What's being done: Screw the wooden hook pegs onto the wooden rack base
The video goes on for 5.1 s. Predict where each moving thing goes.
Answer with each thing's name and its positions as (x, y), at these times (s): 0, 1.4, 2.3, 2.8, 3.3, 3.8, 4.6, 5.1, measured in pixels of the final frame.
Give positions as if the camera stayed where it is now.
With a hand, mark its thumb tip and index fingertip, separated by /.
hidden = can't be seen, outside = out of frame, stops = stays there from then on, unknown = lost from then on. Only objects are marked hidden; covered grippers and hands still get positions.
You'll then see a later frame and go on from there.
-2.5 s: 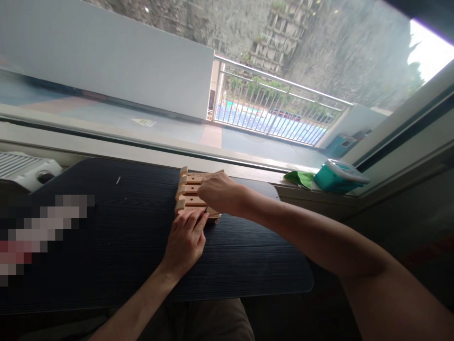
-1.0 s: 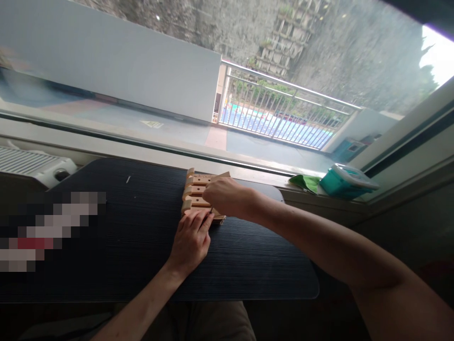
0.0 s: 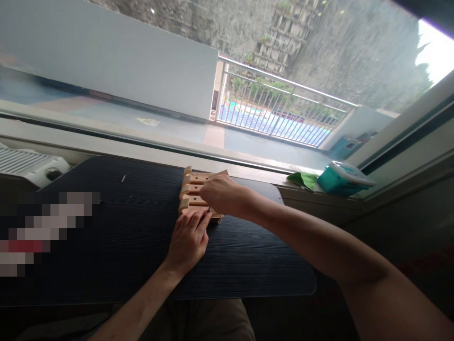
right hand: (204, 198)/(211, 203) (213, 201)/(214, 206) (215, 204)/(216, 206) (205, 198)/(208, 202) (211, 200)/(214, 206) (215, 204)/(215, 202) (214, 196)/(217, 201) (216, 192)/(215, 197)

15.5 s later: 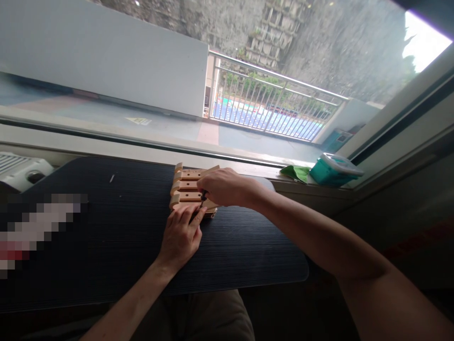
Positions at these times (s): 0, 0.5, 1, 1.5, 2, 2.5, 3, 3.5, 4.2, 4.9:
right hand: (209, 191)/(207, 198) (197, 192)/(201, 195) (202, 190)/(206, 193) (209, 193)/(208, 198) (204, 193)/(208, 197) (202, 195)/(207, 200) (203, 197)/(205, 196) (201, 193)/(205, 199) (207, 189)/(207, 194) (198, 192)/(198, 192)

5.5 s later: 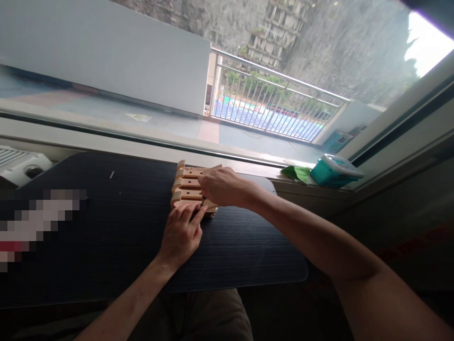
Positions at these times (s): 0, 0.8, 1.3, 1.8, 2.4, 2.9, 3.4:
wooden hook rack: (194, 191) (195, 192) (195, 192) (196, 191) (193, 188) (192, 210) (190, 209)
small black screwdriver: (204, 199) (207, 197) (207, 193) (202, 200) (202, 194) (207, 217) (202, 221)
left hand: (197, 222)/(207, 207) (196, 222)/(207, 206) (194, 221)/(208, 206) (185, 207)/(176, 190) (180, 207)/(178, 197) (175, 237)/(174, 225) (175, 238)/(173, 225)
right hand: (203, 189)/(208, 193) (208, 189)/(210, 195) (205, 182)/(207, 182) (201, 191)/(201, 197) (205, 191)/(208, 194) (212, 215)/(213, 219) (204, 216)/(214, 224)

